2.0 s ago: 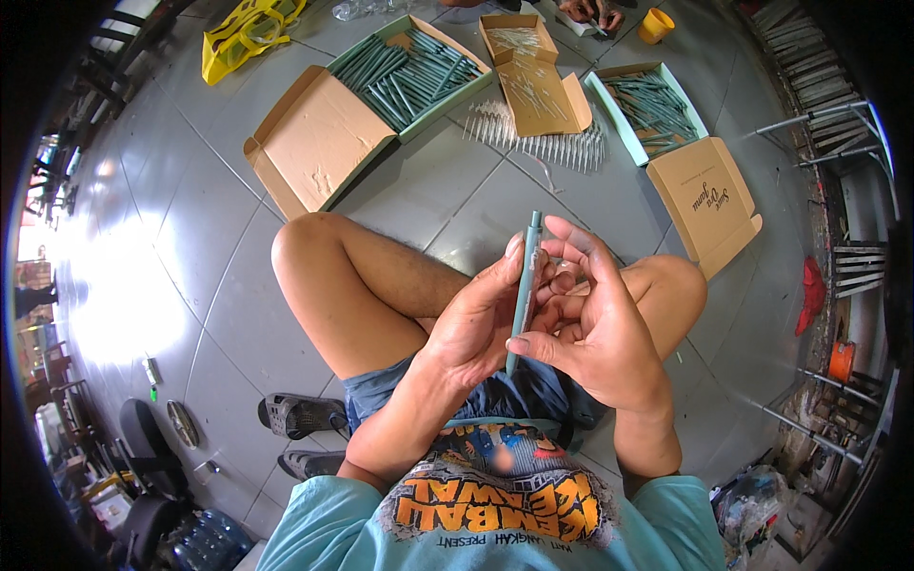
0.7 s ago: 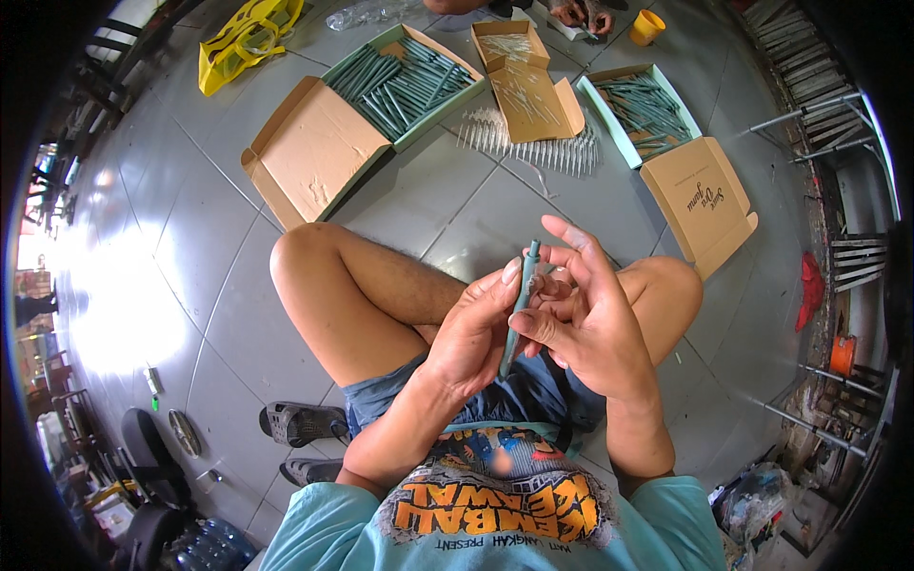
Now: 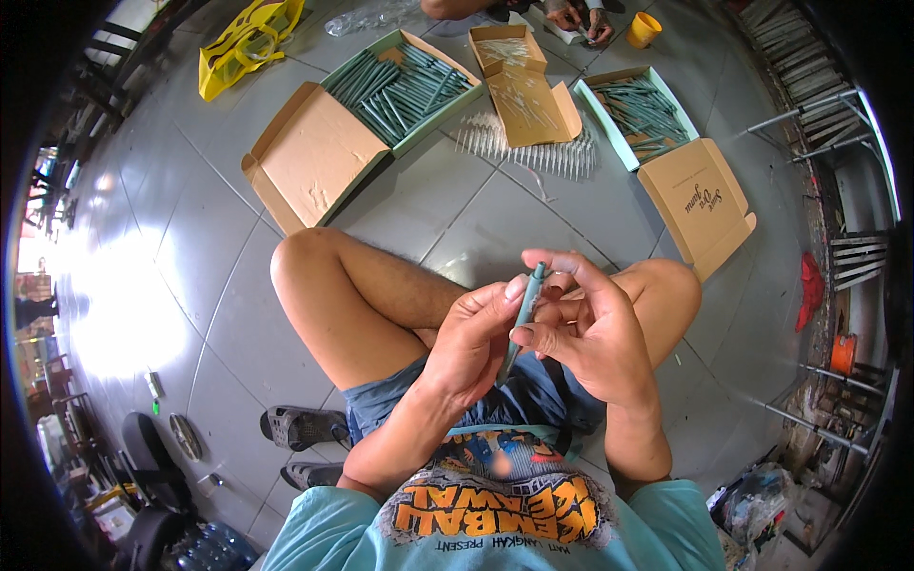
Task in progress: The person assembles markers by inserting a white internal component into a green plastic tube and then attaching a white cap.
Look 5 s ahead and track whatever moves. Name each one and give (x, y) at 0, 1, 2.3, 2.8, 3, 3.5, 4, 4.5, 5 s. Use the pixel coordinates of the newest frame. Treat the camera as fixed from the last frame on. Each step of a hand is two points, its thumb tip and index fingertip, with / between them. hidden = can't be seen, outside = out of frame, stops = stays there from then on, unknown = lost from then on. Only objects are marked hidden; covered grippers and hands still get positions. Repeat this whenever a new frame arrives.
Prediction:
teal green pen: (523, 320) (537, 281) (545, 285) (542, 289) (545, 288) (546, 272) (521, 278) (512, 279) (508, 292)
left hand: (509, 283)/(548, 284) (487, 296)/(521, 320) (510, 302)/(530, 310) (514, 300)/(539, 329) (512, 296)/(541, 325) (484, 270)/(480, 267) (509, 253)/(501, 239) (509, 251)/(501, 239) (519, 251)/(508, 234)
right hand: (516, 336)/(527, 260) (541, 272)/(547, 255) (552, 273)/(554, 258) (548, 282)/(555, 261) (546, 283)/(552, 260) (544, 284)/(534, 280) (515, 302)/(517, 284) (511, 302)/(516, 288) (512, 306)/(511, 298)

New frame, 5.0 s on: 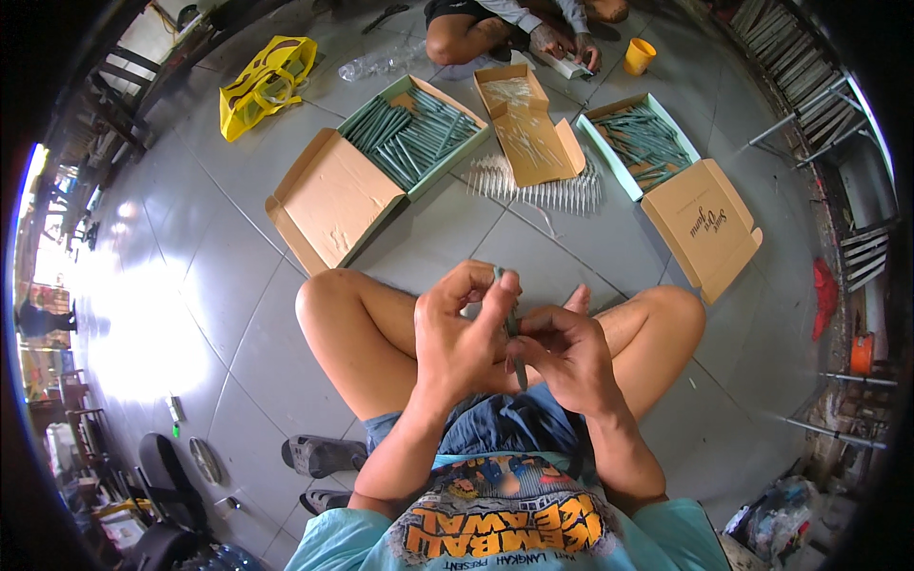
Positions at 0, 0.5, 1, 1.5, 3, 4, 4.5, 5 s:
teal green pen: (511, 327) (512, 325) (509, 322) (473, 291) (486, 303) (491, 300) (477, 312) (485, 311)
left hand: (518, 289)/(510, 274) (501, 277)/(530, 298) (501, 271)/(522, 294) (449, 232)/(478, 248) (466, 245)/(495, 263) (491, 280)/(520, 312) (454, 259)/(496, 322) (449, 249)/(520, 284)
right hand: (516, 339)/(515, 333) (526, 325)/(506, 328) (509, 353)/(500, 337) (507, 360)/(500, 327) (489, 343)/(471, 347) (493, 353)/(486, 343) (481, 355)/(483, 335) (488, 353)/(475, 353)

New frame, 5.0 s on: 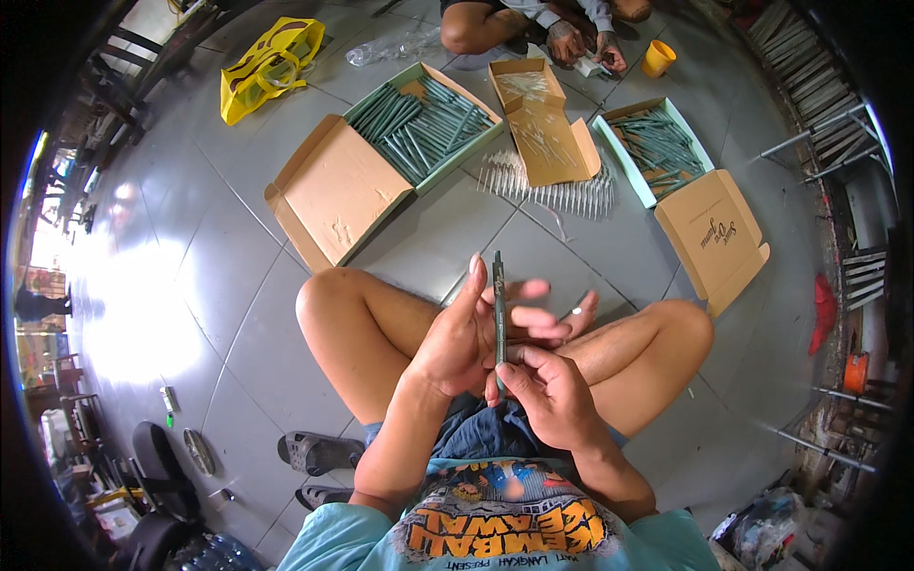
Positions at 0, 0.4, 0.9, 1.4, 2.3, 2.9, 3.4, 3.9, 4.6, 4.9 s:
teal green pen: (500, 324) (503, 321) (506, 331) (509, 340) (502, 354) (505, 360) (519, 334) (509, 341) (522, 334) (511, 345)
left hand: (466, 257)/(539, 298) (471, 242)/(503, 262) (500, 259)/(521, 288) (501, 273)/(527, 297) (487, 302)/(509, 325) (492, 301)/(515, 321) (529, 304)/(549, 300) (519, 301)/(539, 327) (527, 294)/(551, 312) (511, 291)/(537, 321)
right hand: (502, 369)/(488, 367) (507, 364)/(488, 368) (518, 313)/(495, 336) (502, 363)/(491, 350) (495, 388)/(498, 376) (493, 420)/(486, 390) (516, 354)/(512, 345) (507, 366)/(506, 356) (523, 346)/(523, 338) (512, 356)/(514, 353)

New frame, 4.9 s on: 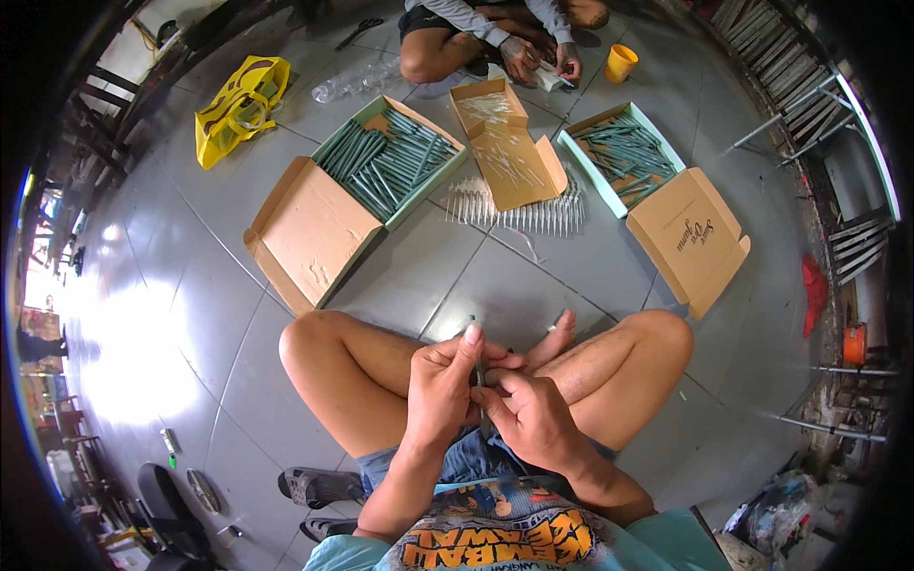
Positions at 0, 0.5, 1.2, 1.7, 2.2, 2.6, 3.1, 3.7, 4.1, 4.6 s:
teal green pen: (480, 378) (486, 375) (489, 376) (490, 376) (490, 377) (486, 377) (480, 394) (479, 370) (482, 368) (499, 345)
left hand: (473, 328)/(504, 352) (480, 331)/(508, 348) (488, 333)/(508, 343) (493, 338)/(511, 351) (490, 340)/(512, 338) (477, 328)/(504, 352) (430, 295)/(494, 298) (469, 324)/(498, 342) (476, 326)/(506, 339) (502, 357)/(508, 356)
right hand: (482, 389)/(486, 385) (487, 387)/(485, 382) (491, 391)/(484, 378) (488, 394)/(484, 373) (485, 386)/(484, 390) (485, 397)/(478, 375) (478, 405)/(469, 413) (478, 399)/(479, 398) (477, 417)/(473, 399) (525, 353)/(545, 334)

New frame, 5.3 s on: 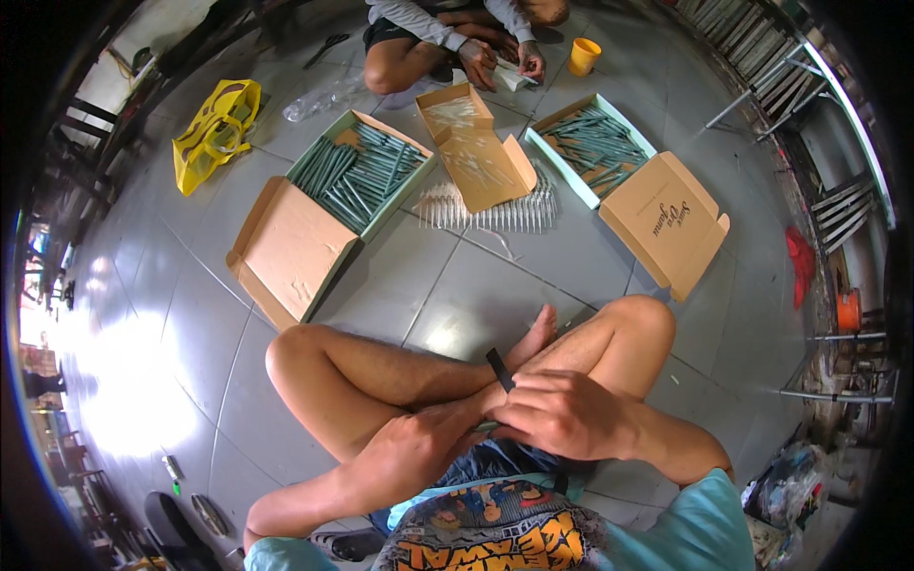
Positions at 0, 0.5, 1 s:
teal green pen: (486, 425) (475, 450) (470, 443)
left hand: (479, 441)/(482, 413) (468, 474)/(464, 457) (459, 461)/(453, 445)
right hand: (511, 434)/(504, 414) (523, 463)/(486, 444) (503, 456)/(477, 430)

